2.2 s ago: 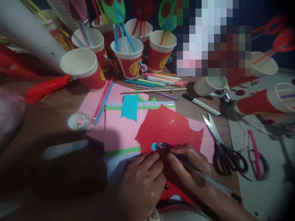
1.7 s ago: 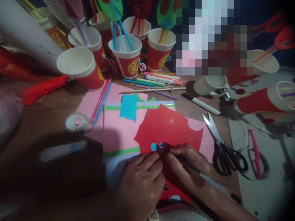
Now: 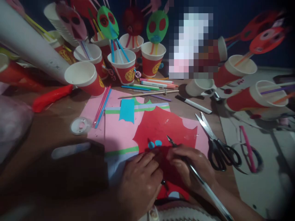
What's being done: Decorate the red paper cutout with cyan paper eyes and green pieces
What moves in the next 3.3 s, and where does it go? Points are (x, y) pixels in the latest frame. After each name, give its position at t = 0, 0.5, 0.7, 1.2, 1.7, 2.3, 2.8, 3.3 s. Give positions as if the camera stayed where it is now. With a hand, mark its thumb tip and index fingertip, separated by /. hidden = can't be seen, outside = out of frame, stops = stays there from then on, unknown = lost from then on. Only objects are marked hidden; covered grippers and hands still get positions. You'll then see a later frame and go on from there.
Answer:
black pen with clear barrel: (195, 174) (221, 186) (226, 184) (223, 184) (222, 180) (192, 189) (188, 194) (178, 192)
black pen cap: (164, 182) (164, 178) (163, 179) (163, 181) (159, 183) (147, 153) (149, 157) (150, 168)
left hand: (161, 176)/(162, 174) (163, 179)/(162, 176) (163, 178)/(164, 174) (163, 180)/(164, 176) (165, 185)/(170, 181) (151, 149)/(149, 145) (152, 150)/(148, 152) (157, 162)/(150, 164)
right hand: (174, 160)/(171, 156) (197, 168)/(193, 158) (201, 165)/(195, 158) (200, 175)/(195, 152) (209, 169)/(189, 145) (199, 200)/(186, 184) (185, 189)/(181, 196) (181, 194)/(180, 209)

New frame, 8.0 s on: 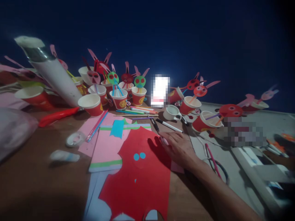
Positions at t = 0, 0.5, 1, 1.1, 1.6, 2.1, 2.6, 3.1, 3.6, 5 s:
white marker with black end: (170, 126) (170, 126) (170, 126) (170, 126) (170, 126) (170, 126) (170, 126) (170, 126) (170, 126) (179, 139)
short black marker cap: (159, 121) (159, 121) (159, 121) (159, 121) (159, 121) (159, 121) (159, 121) (159, 121) (159, 121) (168, 134)
black-handled scissors: hidden hidden hidden hidden (187, 155) (187, 155) (187, 155) (187, 155) (187, 155) (189, 146)
right hand: (165, 143)/(159, 135) (165, 142)/(160, 135) (175, 136)/(172, 130) (177, 137)/(174, 133) (154, 175)/(146, 171) (150, 180)/(142, 175) (147, 173)/(142, 173) (148, 173)/(143, 172) (155, 163)/(150, 163) (178, 143)/(184, 142)

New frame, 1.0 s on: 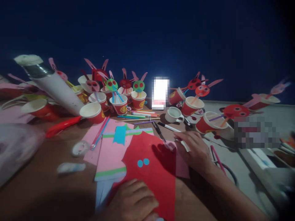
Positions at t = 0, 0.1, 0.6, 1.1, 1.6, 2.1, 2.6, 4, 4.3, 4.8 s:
white marker with black end: (171, 128) (171, 128) (171, 128) (171, 128) (171, 128) (171, 128) (171, 128) (182, 142) (181, 139) (169, 129)
short black marker cap: (161, 124) (161, 124) (161, 124) (161, 124) (161, 124) (161, 124) (161, 124) (170, 137) (168, 135) (158, 126)
black-handled scissors: hidden hidden (191, 159) (191, 159) (191, 159) (191, 159) (191, 159) (192, 150) (190, 144) (179, 137)
left hand: (152, 212)/(153, 216) (147, 206)/(148, 214) (139, 202)/(144, 188) (144, 205)/(144, 178) (147, 198)/(145, 174) (147, 199)/(145, 174) (145, 193)/(146, 175) (143, 194)/(146, 176) stops
right hand: (177, 142)/(173, 136) (179, 143)/(175, 139) (157, 182)/(149, 179) (154, 186)/(146, 182) (151, 180)/(146, 181) (152, 181)/(146, 179) (158, 170)/(153, 170) (181, 146)/(187, 145) (183, 143)/(187, 141) (169, 130)/(171, 127)

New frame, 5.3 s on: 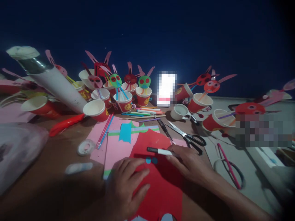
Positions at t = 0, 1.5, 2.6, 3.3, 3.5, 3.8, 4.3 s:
white marker with black end: (166, 152) (201, 170) (191, 171) (180, 169) (181, 167) (181, 167) (179, 171)
short black marker cap: (153, 150) hidden (134, 140) stops
right hand: (169, 156)/(168, 157) (192, 175)/(190, 174) (185, 166)/(170, 165) (166, 164)/(169, 167) (167, 163)/(170, 167) (168, 162)/(170, 165) (166, 167)/(168, 168)

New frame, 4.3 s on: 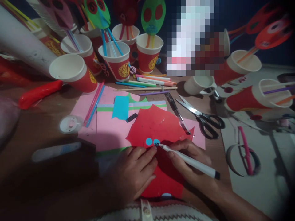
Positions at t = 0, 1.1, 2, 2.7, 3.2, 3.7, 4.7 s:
white marker with black end: (190, 161) (186, 162) (186, 161) (188, 162) (189, 162) (192, 164) (201, 163)
right hand: (171, 152)/(173, 153) (168, 152)/(169, 152) (167, 151)/(169, 152) (169, 151)/(172, 154) (170, 151)/(175, 154) (171, 152)/(175, 155) (182, 153)/(178, 146)

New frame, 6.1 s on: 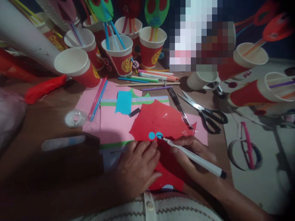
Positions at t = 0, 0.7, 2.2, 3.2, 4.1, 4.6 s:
white marker with black end: (194, 157) (190, 156) (188, 154) (196, 151) (189, 154) (188, 155)
left hand: (162, 172)/(159, 153) (161, 170)/(159, 152) (161, 169)/(160, 152) (160, 168)/(160, 151) (157, 172)/(158, 153) (156, 169)/(156, 151)
right hand: (175, 148)/(175, 146) (170, 146)/(171, 146) (168, 147)/(169, 145) (179, 144)/(179, 142) (171, 148)/(172, 147) (170, 148)/(171, 148)

